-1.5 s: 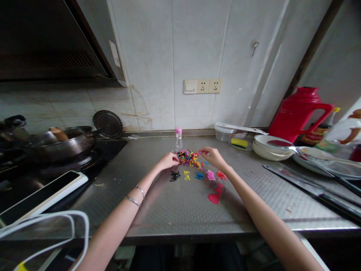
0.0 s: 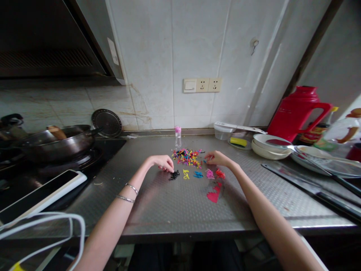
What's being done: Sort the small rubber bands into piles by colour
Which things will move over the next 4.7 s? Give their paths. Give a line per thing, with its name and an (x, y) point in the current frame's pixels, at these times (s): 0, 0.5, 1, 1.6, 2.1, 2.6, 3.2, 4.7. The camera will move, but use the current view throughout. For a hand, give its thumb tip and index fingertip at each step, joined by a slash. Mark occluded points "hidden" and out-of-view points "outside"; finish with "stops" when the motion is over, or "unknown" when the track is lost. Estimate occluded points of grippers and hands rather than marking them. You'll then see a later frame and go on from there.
blue rubber band: (205, 161) (205, 160) (196, 172) hidden hidden hidden hidden hidden
red rubber band: hidden hidden hidden hidden hidden hidden (176, 157) (214, 167)
left hand: (174, 173)/(172, 173) (175, 163)/(173, 163) (176, 157)/(174, 158) (176, 158)/(174, 159) (175, 159)/(174, 160) (176, 159)/(174, 160) (176, 159)/(176, 160) (211, 169)/(212, 170)
right hand: (208, 163)/(205, 160) (209, 161)/(204, 160) (201, 173)/(196, 174) (206, 161)/(200, 161) (203, 163)/(197, 162) (206, 162)/(201, 159) (219, 160)/(214, 158) (211, 158)/(209, 159)

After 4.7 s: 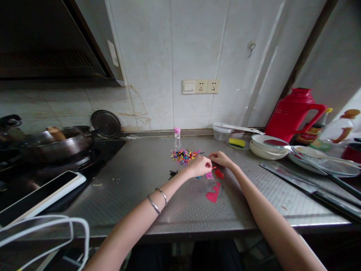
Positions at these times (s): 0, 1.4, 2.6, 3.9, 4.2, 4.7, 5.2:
left hand: (210, 169)/(211, 170) (175, 156)/(177, 154) (174, 156)/(176, 155) (181, 162)/(180, 162) (179, 163)/(179, 163) (177, 161)/(178, 163) (198, 164)/(198, 166)
right hand: (210, 159)/(209, 159) (207, 154)/(204, 152) (194, 155)/(193, 155) (197, 155)/(195, 155) (198, 155)/(196, 155) (201, 155)/(199, 155) (203, 153)/(201, 153)

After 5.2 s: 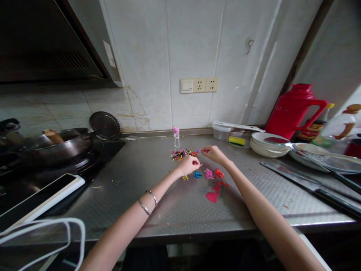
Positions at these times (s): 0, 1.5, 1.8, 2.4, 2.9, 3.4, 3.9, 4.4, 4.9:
pink rubber band: hidden (199, 160) (198, 156) (207, 166) hidden hidden hidden hidden hidden
blue rubber band: hidden hidden hidden hidden (183, 161) (180, 159) (198, 173) hidden hidden
left hand: (198, 164)/(198, 166) (175, 155)/(177, 154) (175, 155)/(177, 155) (175, 157)/(178, 156) (184, 162)/(182, 163) (180, 159)/(181, 160) (197, 173)/(200, 173) (193, 165)/(195, 164) (187, 162)/(189, 161)
right hand: (203, 153)/(201, 152) (198, 160)/(194, 160) (200, 157)/(196, 156) (211, 166)/(206, 166) (210, 159)/(207, 160) (210, 160)/(208, 161) (206, 162)/(202, 163) (199, 168)/(201, 168) (204, 162)/(204, 164)

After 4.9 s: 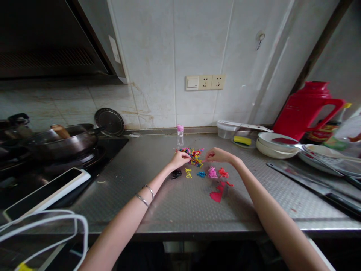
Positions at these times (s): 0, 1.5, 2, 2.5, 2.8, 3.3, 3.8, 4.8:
blue rubber band: hidden (197, 162) (202, 170) hidden hidden hidden hidden hidden
left hand: (191, 160)/(192, 159) (196, 163)/(197, 163) (201, 171)/(202, 172) (192, 156)/(193, 159) (180, 152)/(180, 155) (178, 154)/(178, 158) (178, 155)/(179, 159) (177, 158)/(176, 158)
right hand: (207, 161)/(207, 163) (214, 161)/(212, 162) (212, 162)/(209, 164) (209, 163)/(206, 164) (204, 163)/(203, 164) (205, 162)/(205, 164) (200, 163)/(199, 165) (210, 160)/(208, 162)

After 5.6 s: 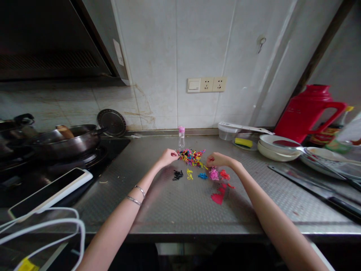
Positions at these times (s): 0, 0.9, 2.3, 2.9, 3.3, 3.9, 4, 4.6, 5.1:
yellow rubber band: hidden hidden (202, 163) (202, 163) (189, 168) hidden hidden hidden hidden
black rubber band: hidden hidden hidden hidden hidden hidden hidden (176, 157) (179, 164)
left hand: (179, 158)/(179, 159) (188, 168)/(188, 169) (184, 161)/(184, 162) (183, 161)/(184, 162) (180, 158)/(180, 160) (179, 160)/(178, 160) (179, 159)/(178, 160) (177, 157)/(177, 157) (179, 164)/(179, 164)
right hand: (209, 165)/(210, 167) (210, 166)/(210, 169) (206, 164)/(202, 165) (207, 164)/(202, 166) (195, 170)/(189, 169) (203, 160)/(199, 158) (203, 160)/(200, 159) (205, 159)/(201, 159) (205, 163)/(202, 162)

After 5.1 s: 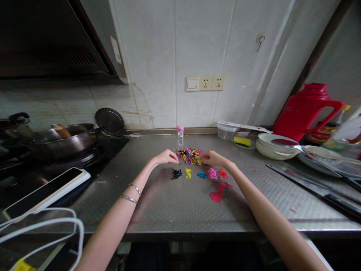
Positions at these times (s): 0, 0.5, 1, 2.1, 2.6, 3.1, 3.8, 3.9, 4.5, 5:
left hand: (178, 163)/(178, 163) (175, 170)/(176, 169) (176, 164)/(175, 164) (176, 162)/(175, 163) (176, 162)/(176, 163) (177, 161)/(176, 162) (173, 157)/(173, 157) (174, 158)/(173, 156) (175, 155)/(176, 156) (177, 158)/(177, 158)
right hand: (204, 161)/(200, 161) (203, 163)/(200, 161) (202, 162)/(201, 163) (203, 161)/(203, 161) (205, 156)/(204, 157) (193, 162)/(193, 163) (197, 161)/(195, 160) (199, 159)/(198, 158) (202, 158)/(202, 157) (203, 158)/(201, 158)

